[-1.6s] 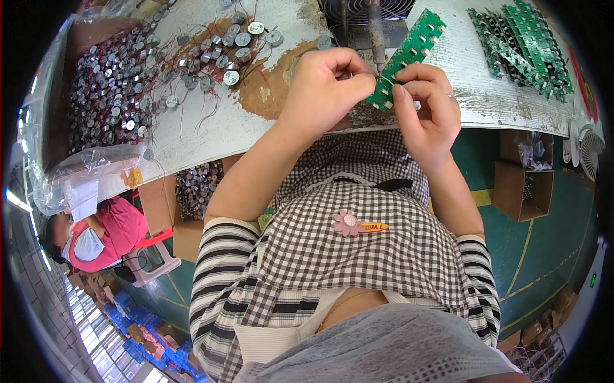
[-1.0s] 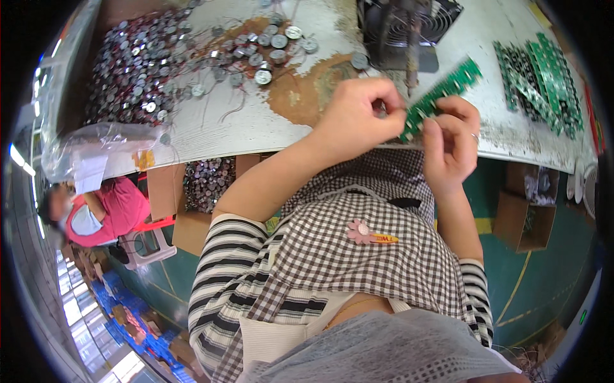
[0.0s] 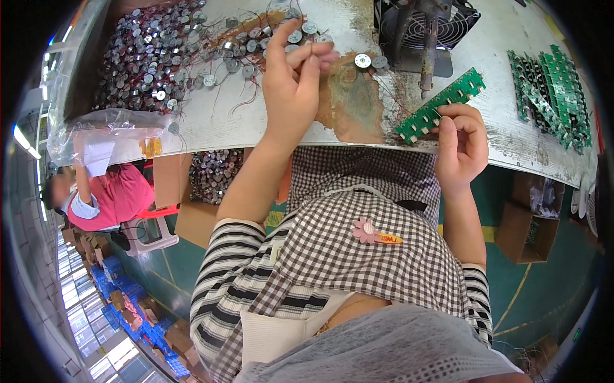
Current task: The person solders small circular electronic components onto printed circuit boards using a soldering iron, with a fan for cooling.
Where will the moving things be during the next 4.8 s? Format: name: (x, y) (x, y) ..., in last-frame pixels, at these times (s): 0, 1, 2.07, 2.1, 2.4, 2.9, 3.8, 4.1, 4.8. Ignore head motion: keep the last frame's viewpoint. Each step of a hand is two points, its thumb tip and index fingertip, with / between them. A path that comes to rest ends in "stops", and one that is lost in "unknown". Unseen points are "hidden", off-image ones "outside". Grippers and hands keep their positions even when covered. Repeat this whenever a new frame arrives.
green circuit board strip: (439, 105) (436, 100) (436, 100) (437, 100) (441, 96) (437, 106) (434, 112) (426, 110) (424, 110)
left hand: (317, 51)/(308, 32) (404, 110)/(399, 108) (404, 102)/(400, 98) (405, 103)/(401, 100) (412, 103)/(407, 101) (411, 112)/(407, 110) (407, 106)/(403, 94) (305, 29)/(314, 16) (370, 102)/(370, 103)
right hand: (442, 118)/(447, 123) (430, 120)/(437, 122) (432, 117)/(438, 120) (431, 118)/(438, 120) (430, 113)/(438, 115) (431, 125)/(439, 128) (447, 116)/(450, 117) (442, 113)/(443, 115) (436, 116)/(441, 118)

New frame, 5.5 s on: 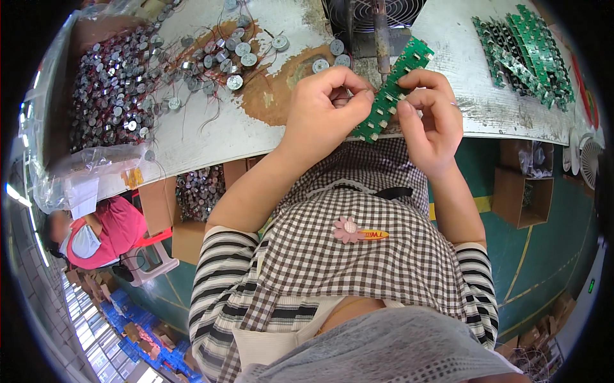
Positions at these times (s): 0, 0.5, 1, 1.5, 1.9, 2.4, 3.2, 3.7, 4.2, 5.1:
green circuit board strip: (393, 90) (393, 90) (391, 96) (394, 98) (387, 111) (385, 108) stops
left hand: (370, 97)/(366, 95) (373, 95)/(368, 95) (374, 92)/(368, 93) (377, 96)/(369, 96) (304, 47)/(294, 31) (292, 43)/(279, 37) (282, 74)/(280, 69) (339, 97)/(344, 94) (367, 96)/(361, 94) (370, 93)/(369, 93)
right hand: (398, 101)/(408, 102) (396, 100)/(404, 99) (397, 100)/(404, 99) (398, 102)/(404, 101) (420, 98)/(421, 98) (411, 95)/(414, 99) (411, 95)/(413, 98) (398, 102)/(404, 102) stops

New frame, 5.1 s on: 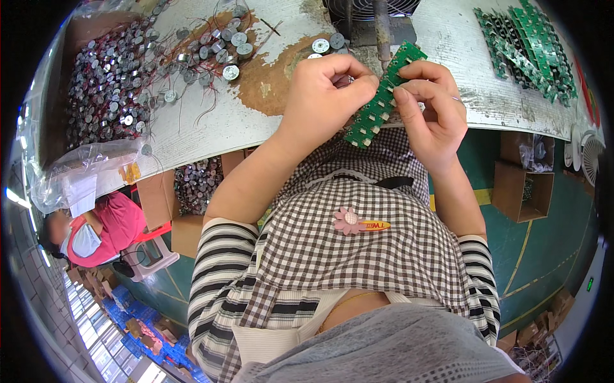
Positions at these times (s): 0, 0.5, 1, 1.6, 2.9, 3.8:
green circuit board strip: (385, 96) (386, 91) (386, 97) (387, 98) (367, 107) (376, 106)
left hand: (371, 82)/(369, 82) (374, 79)/(373, 79) (380, 79)/(376, 80) (375, 84)/(370, 84) (350, 76)/(349, 77) (377, 78)/(370, 79)

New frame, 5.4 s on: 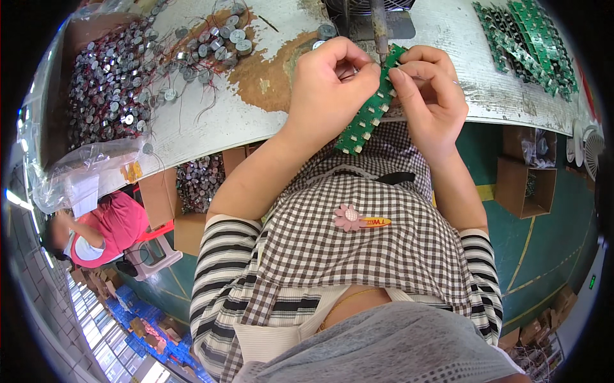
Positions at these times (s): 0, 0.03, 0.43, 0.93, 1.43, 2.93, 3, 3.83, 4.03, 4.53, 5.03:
green circuit board strip: (373, 101) (373, 100) (374, 111) (378, 107) (379, 108) (366, 113) (366, 110) (365, 114) (368, 111) (365, 112) (367, 117)
left hand: (376, 71)/(368, 70) (377, 70)/(368, 68) (376, 82)/(368, 79) outside (248, 7)/(251, 3) (372, 78)/(369, 78) (373, 73)/(370, 72) (375, 77)/(371, 75) (373, 75)/(370, 74) (376, 72)/(372, 71) (350, 64)/(344, 40)
right hand: (395, 76)/(400, 72) (395, 75)/(401, 71) (397, 83)/(402, 82) (406, 78)/(410, 78) (414, 86)/(419, 85) (397, 85)/(404, 80) (397, 79)/(405, 74) (390, 78)/(397, 75) (391, 78)/(399, 74) (391, 77)/(398, 74) (394, 82)/(399, 78)

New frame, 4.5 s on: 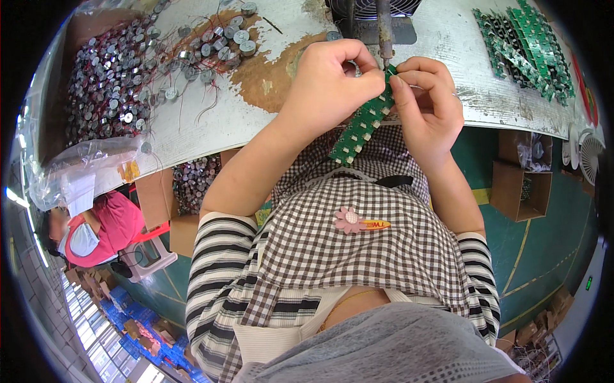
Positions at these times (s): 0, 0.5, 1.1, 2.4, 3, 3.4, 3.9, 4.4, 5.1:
green circuit board strip: (366, 116) (368, 120) (292, 88) (295, 87) (289, 78) (296, 77) (315, 124) hidden hidden
left hand: (378, 77)/(374, 75) (353, 68)/(348, 44) (241, 69)/(251, 59) (267, 67)/(280, 58) (274, 70)/(295, 70) (283, 77)/(303, 76) (316, 158)/(321, 146) (223, 207)/(222, 196) (371, 128)/(378, 130)
right hand: (393, 82)/(400, 79) (395, 87)/(401, 83) (394, 126)/(398, 115) (295, 74)/(302, 77) (310, 72)/(313, 66) (311, 84)/(325, 82) (319, 92)/(323, 86) (330, 109)/(329, 99) (507, 88)/(520, 81)

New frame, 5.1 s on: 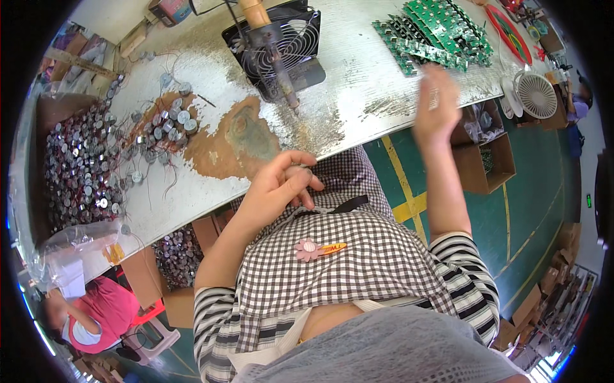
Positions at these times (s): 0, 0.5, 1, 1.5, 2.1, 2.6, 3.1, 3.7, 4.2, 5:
green circuit board strip: hidden (352, 101) (314, 144) (331, 102) (331, 90) (329, 87) (323, 83) (325, 87) (320, 73) (332, 106)
round silver wired component: hidden hidden hidden (202, 124) (283, 179) (282, 186) (282, 183) hidden hidden hidden
thin solder wire: hidden hidden hidden hidden (317, 135) (313, 136) (313, 129) (316, 131) (311, 119) hidden
left hand: (305, 169)/(313, 168) (325, 163)/(336, 168) (316, 167)/(318, 176) (192, 132)/(189, 129) (262, 147)/(265, 129) (293, 137)/(296, 139) (297, 127)/(294, 127) (298, 129)/(297, 132) (300, 125)/(295, 125) (195, 135)/(202, 118)
right hand: (418, 82)/(427, 70) (387, 125)/(389, 129) (350, 161)/(344, 170) (348, 130)/(345, 133) (328, 134)/(337, 130) (325, 139)/(331, 136) (326, 130)/(336, 131) (329, 131)/(337, 132) (321, 121)/(331, 122) (343, 117)/(343, 121)

